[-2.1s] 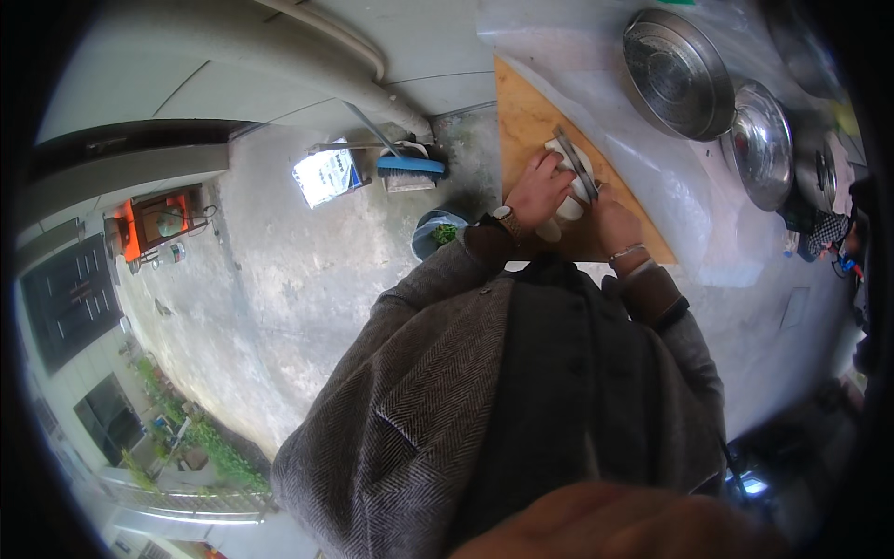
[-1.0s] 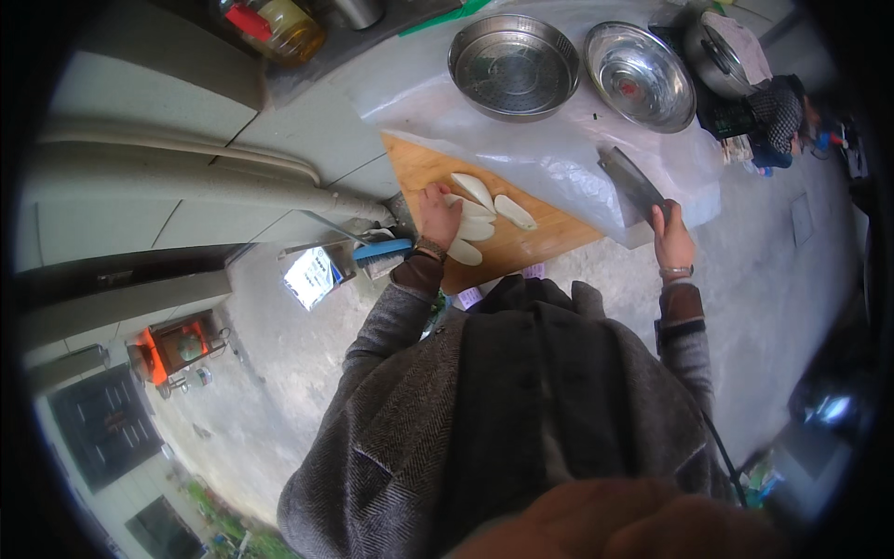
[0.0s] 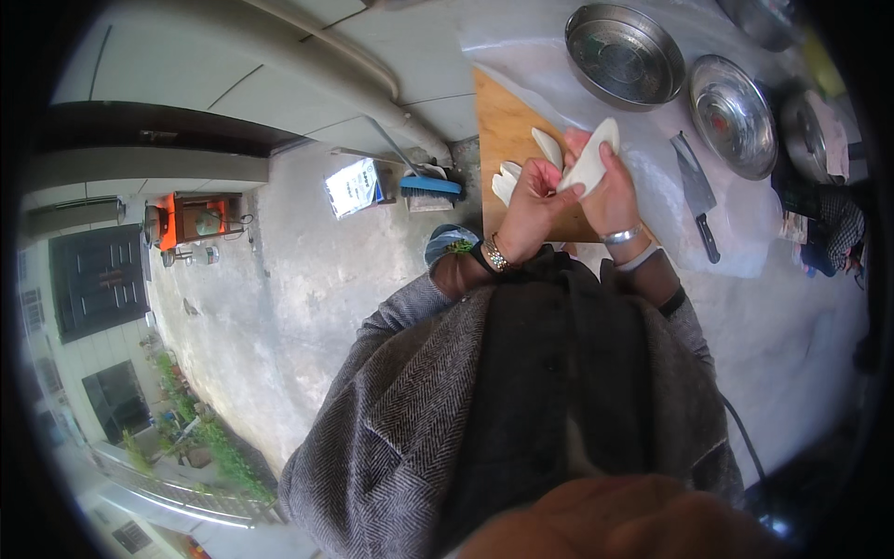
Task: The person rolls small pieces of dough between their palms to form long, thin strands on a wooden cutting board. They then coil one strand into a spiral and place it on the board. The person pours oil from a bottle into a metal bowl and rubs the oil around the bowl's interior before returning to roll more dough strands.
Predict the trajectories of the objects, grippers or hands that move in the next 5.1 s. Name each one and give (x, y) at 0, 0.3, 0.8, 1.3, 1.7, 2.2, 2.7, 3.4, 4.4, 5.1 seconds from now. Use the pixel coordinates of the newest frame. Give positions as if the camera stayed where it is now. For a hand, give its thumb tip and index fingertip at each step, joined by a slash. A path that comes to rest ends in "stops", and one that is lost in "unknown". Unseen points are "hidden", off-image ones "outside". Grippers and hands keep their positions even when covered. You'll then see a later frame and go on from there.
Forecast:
white dough piece: (590, 161) (552, 214) (544, 246) (541, 209) (561, 199) (536, 221) (546, 206) (500, 165) stops
white dough piece: (548, 145) (548, 145) (548, 145) (548, 145) (548, 145) (548, 145) (548, 145) (552, 155) (590, 163) (558, 168)
left hand: (575, 185)/(560, 178) (581, 217)/(560, 196) (579, 230)/(586, 231) (545, 156)/(559, 207) (563, 173)/(584, 214) (576, 213)/(551, 235) (542, 202)/(530, 208) (542, 150)/(549, 133) (545, 155)/(554, 152) (525, 104)/(546, 72)
right hand: (601, 145)/(584, 138) (596, 139)/(590, 175) (635, 132)/(614, 171) (641, 143)/(587, 140) (603, 145)/(591, 175) (641, 141)/(632, 183) (634, 174)/(622, 206) (596, 199)/(589, 196) (623, 129)/(575, 130) (587, 150)/(563, 106)

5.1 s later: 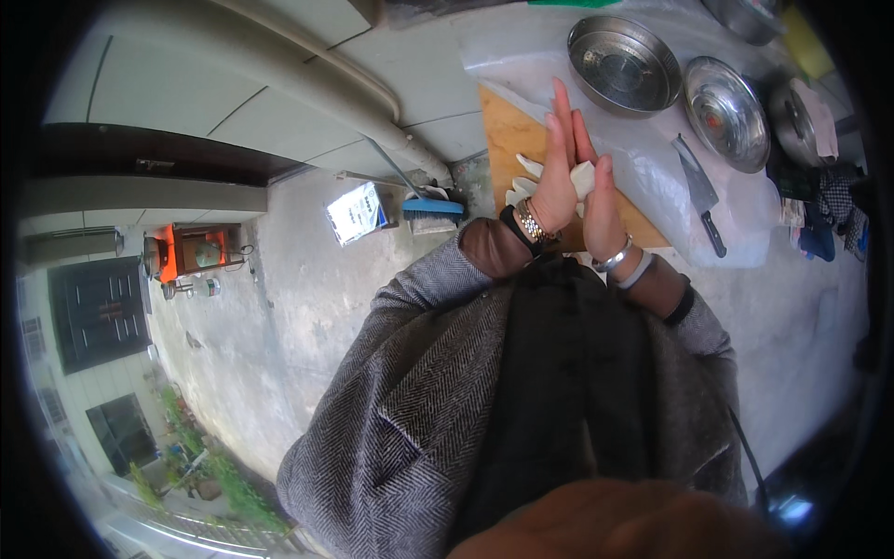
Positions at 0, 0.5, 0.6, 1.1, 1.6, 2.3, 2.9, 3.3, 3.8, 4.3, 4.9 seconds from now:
white dough piece: (581, 179) (586, 185) (561, 176) (559, 187) (554, 183) (584, 192) (604, 198) (605, 211) (578, 164) (575, 165) (552, 166)
left hand: (548, 118)/(560, 86) (558, 125)/(595, 108) (517, 95)/(535, 65) (526, 104)/(537, 69) (513, 114)/(530, 92) (541, 139)/(587, 147) (616, 206)/(588, 186) (598, 220)/(582, 223) (550, 167)/(554, 152) (541, 177)/(557, 161) (607, 212)/(601, 205)
right hand: (609, 160)/(579, 119) (612, 151)/(589, 95) (593, 180)/(575, 117) (579, 198)/(577, 121) (592, 168)/(570, 127) (616, 145)/(577, 142) (613, 150)/(611, 175) (635, 162)/(620, 183) (601, 171)/(598, 163) (593, 213)/(600, 199) (619, 172)/(601, 176)

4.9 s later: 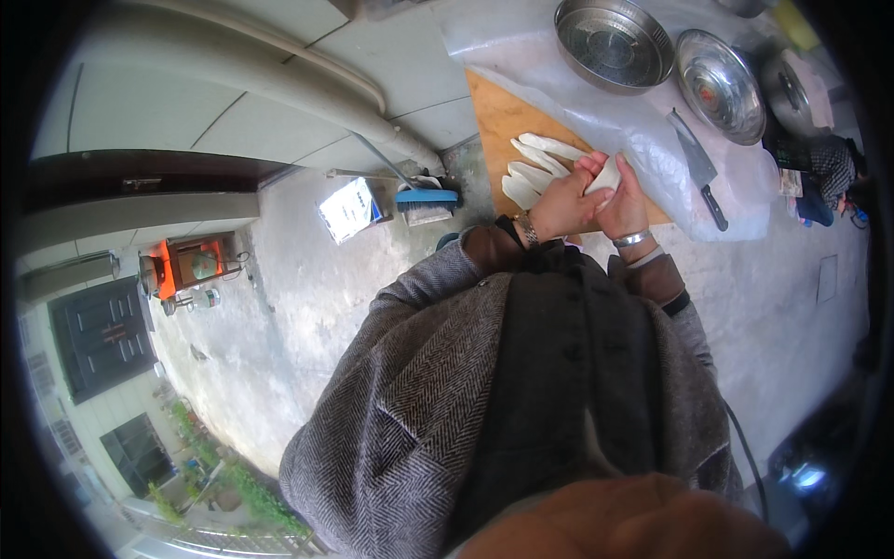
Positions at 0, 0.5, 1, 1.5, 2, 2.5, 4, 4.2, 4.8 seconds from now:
white dough piece: (605, 179) (610, 186) (612, 201) (613, 190) (594, 192) (595, 171) (605, 172) (594, 163) (599, 172)
left hand: (607, 193)/(600, 185) (601, 199)/(587, 221) (576, 168)/(582, 171) (593, 142)/(590, 99) (565, 129)/(575, 87) (593, 134)/(557, 65) (575, 135)/(593, 140) (568, 127)/(599, 134) (575, 134)/(604, 141)
right hand: (616, 151)/(598, 156) (638, 125)/(621, 162) (653, 128)/(632, 168) (656, 119)/(620, 67) (599, 144)/(610, 68) (606, 131)/(561, 122) (634, 134)/(589, 131) (626, 141)/(576, 134) (622, 146)/(585, 137)

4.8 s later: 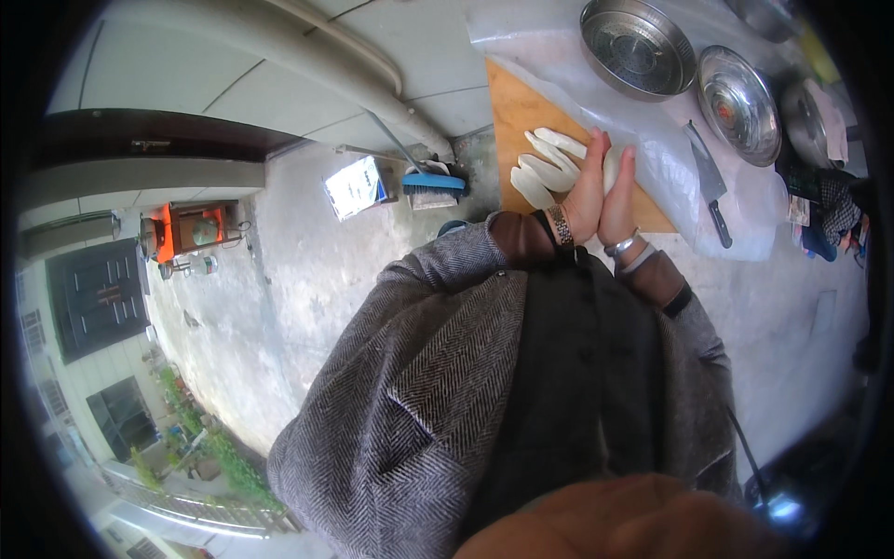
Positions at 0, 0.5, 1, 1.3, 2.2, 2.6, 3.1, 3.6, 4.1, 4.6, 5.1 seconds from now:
white dough piece: (610, 170) (584, 177) (566, 146) stops
white dough piece: (546, 172) (546, 172) (546, 172) (547, 165) (604, 207) (619, 205) (620, 203) (657, 207) (653, 181) (647, 179) (658, 198)
left hand: (589, 132)/(618, 144) (577, 130)/(601, 138) (537, 146)/(516, 158) (537, 167)/(518, 162) (588, 218)/(577, 195) (595, 228)/(594, 198) (580, 124)/(585, 103) (571, 84)/(582, 41) (560, 77)/(571, 51) (575, 98)/(585, 73) (603, 111)/(604, 72)
right hand: (636, 149)/(600, 137) (594, 166)/(570, 158) (596, 176)/(602, 164) (593, 193)/(596, 184) (618, 137)/(607, 167) (654, 130)/(634, 171) (662, 143)/(614, 165) (644, 123)/(614, 80) (629, 131)/(596, 87) (652, 116)/(609, 77) (654, 107)/(613, 82)

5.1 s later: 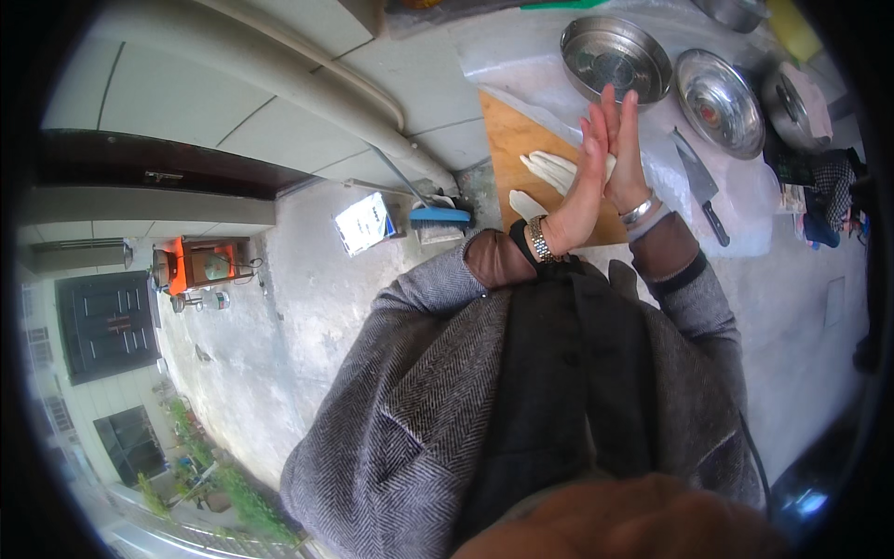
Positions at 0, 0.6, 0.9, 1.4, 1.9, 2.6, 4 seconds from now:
white dough piece: (609, 166) (591, 169) (567, 150) (621, 154) (596, 151) (585, 160) (588, 163)
left hand: (580, 121)/(581, 89) (557, 110)/(573, 93) (543, 106)/(543, 82) (591, 132)/(576, 104) (591, 127)/(580, 92) (571, 124)/(585, 128) (570, 117)/(594, 117)
right hand: (629, 113)/(593, 98) (630, 119)/(606, 85) (611, 134)/(573, 113) (630, 128)/(597, 112) (621, 132)/(584, 119) (619, 140)/(576, 132) (621, 124)/(588, 117)

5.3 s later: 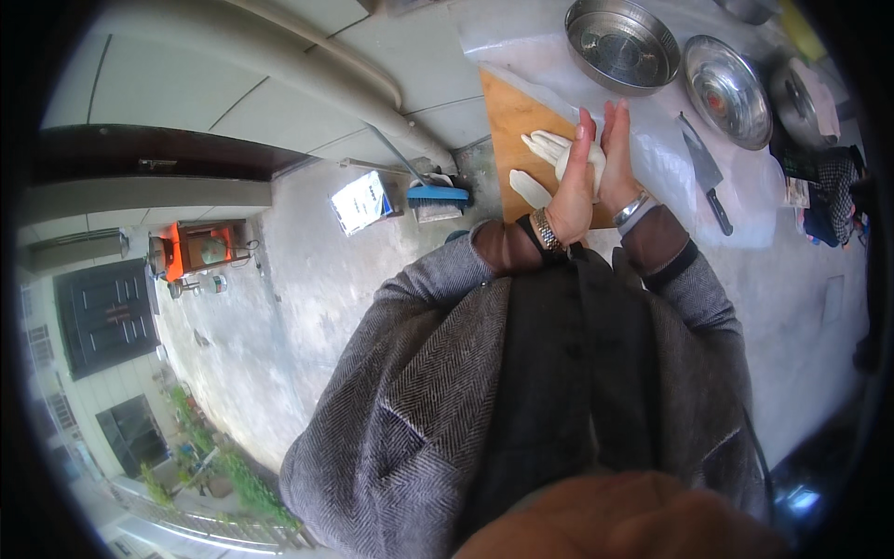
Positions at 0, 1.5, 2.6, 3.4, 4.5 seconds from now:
white dough piece: (595, 165) (534, 136) (539, 146) stops
white dough piece: (529, 189) (529, 189) (538, 184) (593, 171) (591, 144)
left hand: (556, 119)/(581, 109) (539, 142)/(528, 119) (530, 186)/(521, 178) (602, 202)/(598, 197) (558, 94)/(572, 52)
right hand: (612, 119)/(576, 114) (549, 186)/(543, 176) (558, 220)/(559, 222) (618, 113)/(603, 157) (617, 116)/(591, 60)

